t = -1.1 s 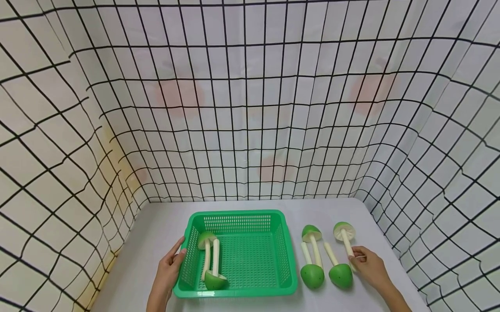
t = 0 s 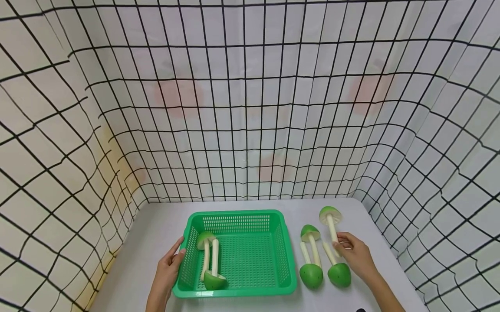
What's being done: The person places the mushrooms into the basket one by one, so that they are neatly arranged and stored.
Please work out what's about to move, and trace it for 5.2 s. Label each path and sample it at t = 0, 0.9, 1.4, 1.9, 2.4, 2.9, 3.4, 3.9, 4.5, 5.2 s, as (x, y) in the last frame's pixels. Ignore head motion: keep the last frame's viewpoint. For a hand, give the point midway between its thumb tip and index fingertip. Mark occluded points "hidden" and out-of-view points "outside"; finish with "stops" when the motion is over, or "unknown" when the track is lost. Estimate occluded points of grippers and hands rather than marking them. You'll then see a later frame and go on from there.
green-capped toy mushroom with white stem: (332, 224) (309, 215) (296, 214) (282, 214) (269, 217) (259, 220) (248, 225) (240, 229) (231, 234) (226, 242)
right hand: (336, 236) (312, 227) (299, 224) (284, 224) (272, 228) (262, 230) (252, 235) (244, 240) (234, 243) (230, 251)

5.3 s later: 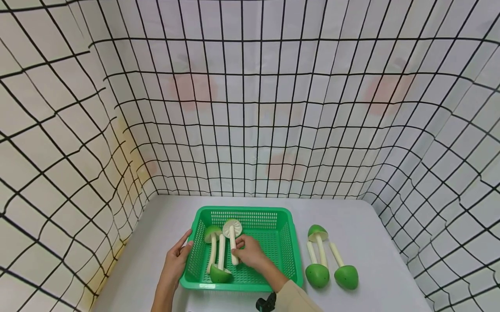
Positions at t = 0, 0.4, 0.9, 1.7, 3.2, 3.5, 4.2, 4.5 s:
right hand: (236, 248) (236, 250) (236, 251) (244, 247) (304, 228) (316, 229) (335, 231) (341, 233)

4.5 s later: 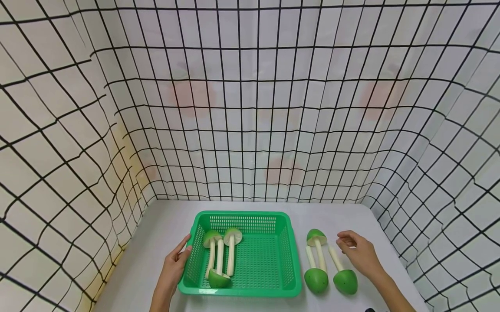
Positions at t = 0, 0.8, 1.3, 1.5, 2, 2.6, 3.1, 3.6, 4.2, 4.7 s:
right hand: (339, 236) (344, 242) (349, 248) (352, 251) (345, 251) (338, 251) (339, 256) (339, 257) (342, 254) (341, 248)

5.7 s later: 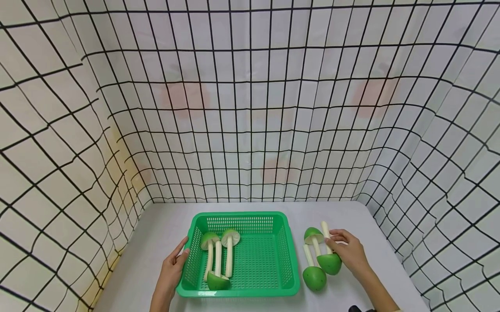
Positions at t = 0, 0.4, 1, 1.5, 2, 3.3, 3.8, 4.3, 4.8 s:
green-capped toy mushroom with white stem: (329, 254) (324, 251) (311, 246) (299, 247) (289, 247) (265, 251) (256, 255) (249, 261) (246, 264)
right hand: (329, 235) (325, 231) (313, 227) (302, 227) (293, 227) (268, 232) (259, 236) (251, 242) (248, 246)

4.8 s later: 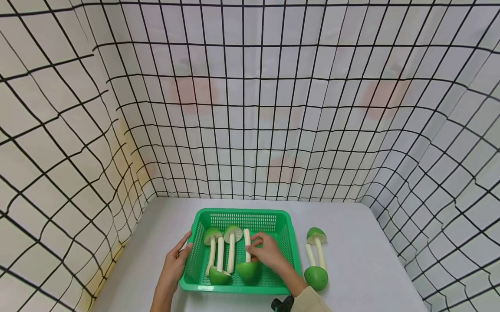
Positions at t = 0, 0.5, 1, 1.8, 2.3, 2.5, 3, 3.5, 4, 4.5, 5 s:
right hand: (251, 244) (249, 249) (246, 248) (249, 248) (248, 251) (247, 252) (246, 250) (246, 253) stops

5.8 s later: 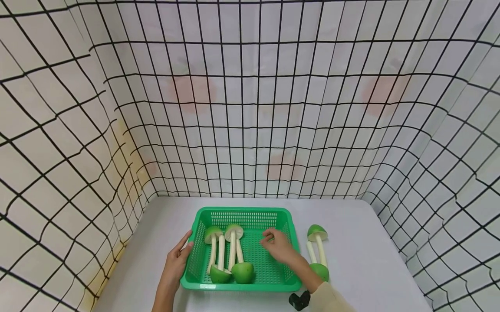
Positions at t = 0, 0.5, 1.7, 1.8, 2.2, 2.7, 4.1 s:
right hand: (264, 237) (283, 229) (325, 229) (327, 230) (330, 231) (331, 238) (322, 249)

